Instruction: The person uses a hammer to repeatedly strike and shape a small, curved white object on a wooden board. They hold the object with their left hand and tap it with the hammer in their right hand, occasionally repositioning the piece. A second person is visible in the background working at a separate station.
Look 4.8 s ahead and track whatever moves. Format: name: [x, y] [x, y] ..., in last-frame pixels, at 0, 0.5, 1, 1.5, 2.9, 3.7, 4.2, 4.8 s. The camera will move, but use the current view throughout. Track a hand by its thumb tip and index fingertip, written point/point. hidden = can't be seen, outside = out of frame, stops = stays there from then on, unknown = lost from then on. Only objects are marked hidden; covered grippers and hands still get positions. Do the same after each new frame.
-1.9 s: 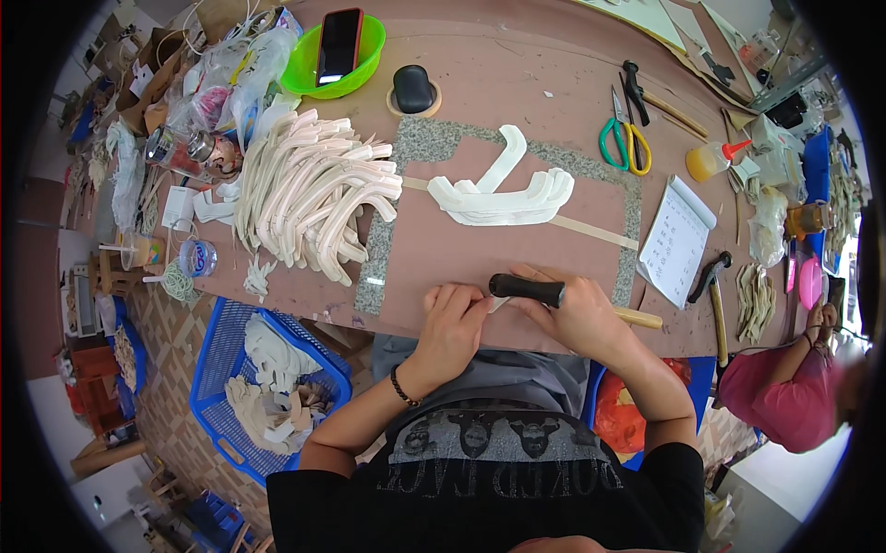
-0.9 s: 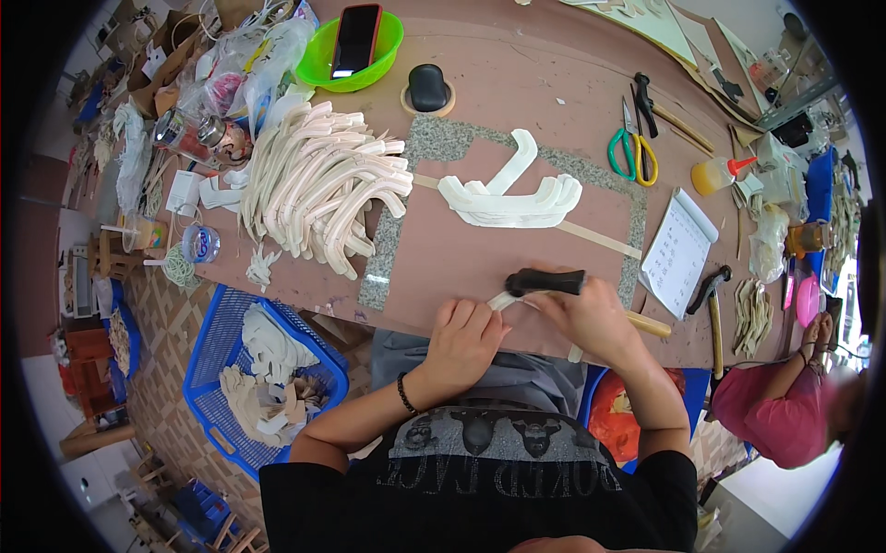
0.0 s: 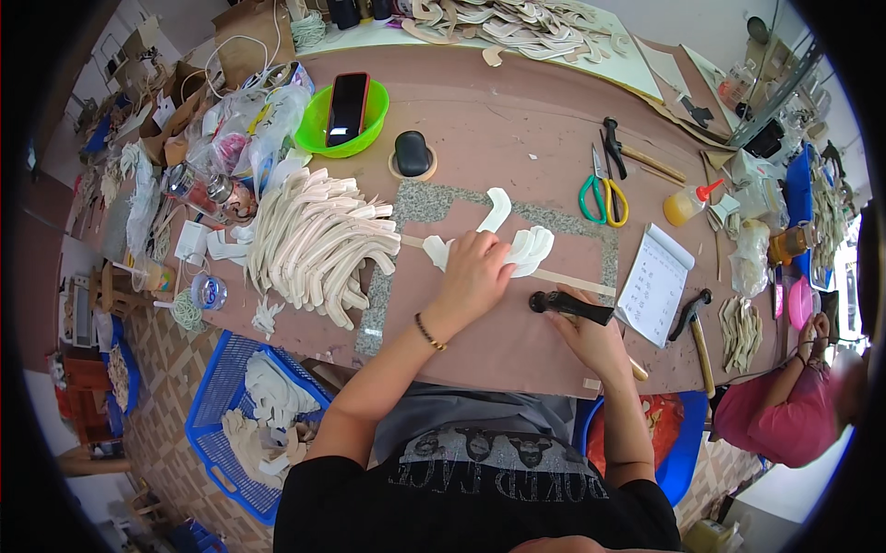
black-headed hammer with wooden handle: [576, 307] [562, 266] [574, 293] [566, 317] [568, 314] [554, 331] [575, 320] [552, 336]
curved white strip: hidden [504, 219] [470, 327] [472, 328] [474, 333] [471, 338] [499, 338] [501, 338]
left hand: [512, 267]/[507, 252] [505, 237]/[500, 228] [503, 338]/[504, 320] [508, 334]/[511, 315] [510, 345]/[512, 322] [496, 353]/[499, 341] [522, 337]/[527, 322] [495, 357]/[506, 331]
right hand: [549, 318]/[559, 288] [551, 291]/[546, 271] [555, 309]/[554, 289] [544, 326]/[550, 293] [540, 319]/[547, 284] [538, 337]/[539, 296] [558, 324]/[563, 287] [541, 337]/[545, 297]

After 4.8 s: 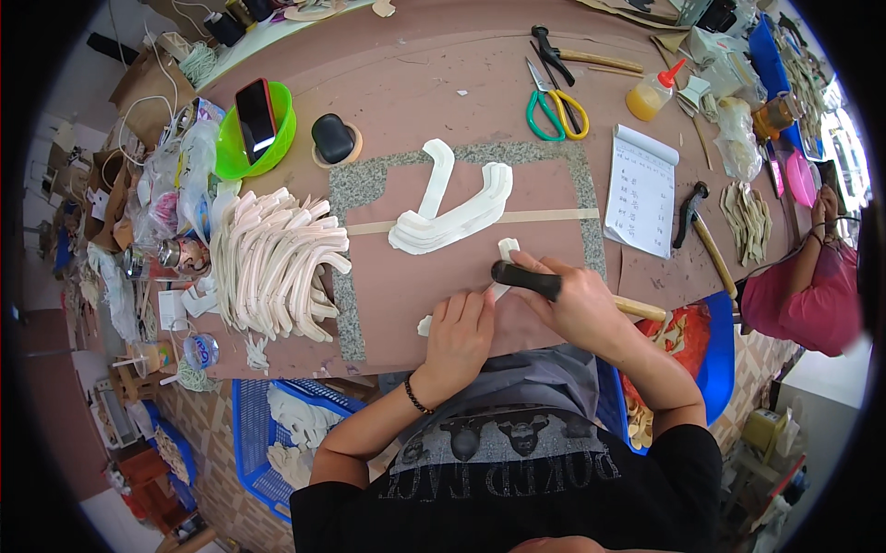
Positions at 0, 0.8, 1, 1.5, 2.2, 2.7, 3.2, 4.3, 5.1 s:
black-headed hammer with wooden handle: [537, 283] [511, 315] [515, 294] [538, 303] [547, 302] [526, 331] [528, 318] [519, 318] [558, 284]
curved white strip: [486, 299] [474, 311] [474, 309] [511, 293] [510, 298] [514, 296] [512, 296] [488, 309] [468, 317]
left hand: [487, 320]/[489, 289] [457, 338]/[467, 313] [450, 341]/[465, 322] [492, 331]/[495, 314] [468, 346]/[479, 325] [459, 345]/[474, 326] [456, 341]/[466, 326] [471, 290]/[466, 262] [501, 278]/[504, 270]
right hand: [526, 288]/[516, 243] [512, 325]/[484, 284] [516, 305]/[491, 259] [524, 310]/[519, 272] [546, 317]/[524, 278] [524, 340]/[502, 294] [511, 334]/[491, 288] [525, 324]/[500, 286] [536, 298]/[539, 268]

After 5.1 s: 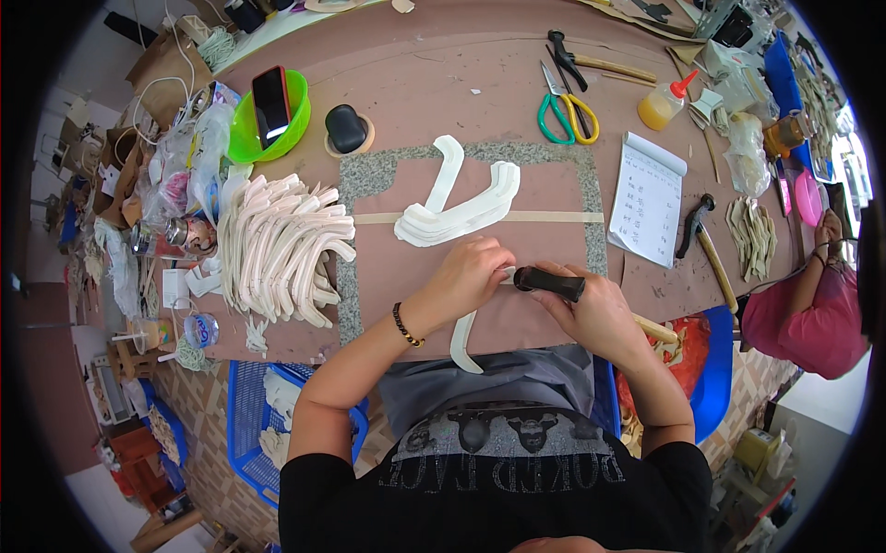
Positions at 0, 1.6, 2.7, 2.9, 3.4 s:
black-headed hammer with wooden handle: [559, 285] [528, 268] [518, 265] [518, 270] [521, 258]
left hand: [504, 276]/[507, 268] [482, 291]/[485, 275] [480, 300]/[478, 288] stops
right hand: [536, 297]/[541, 268] [509, 278]/[513, 247] [499, 277]/[502, 246] stops

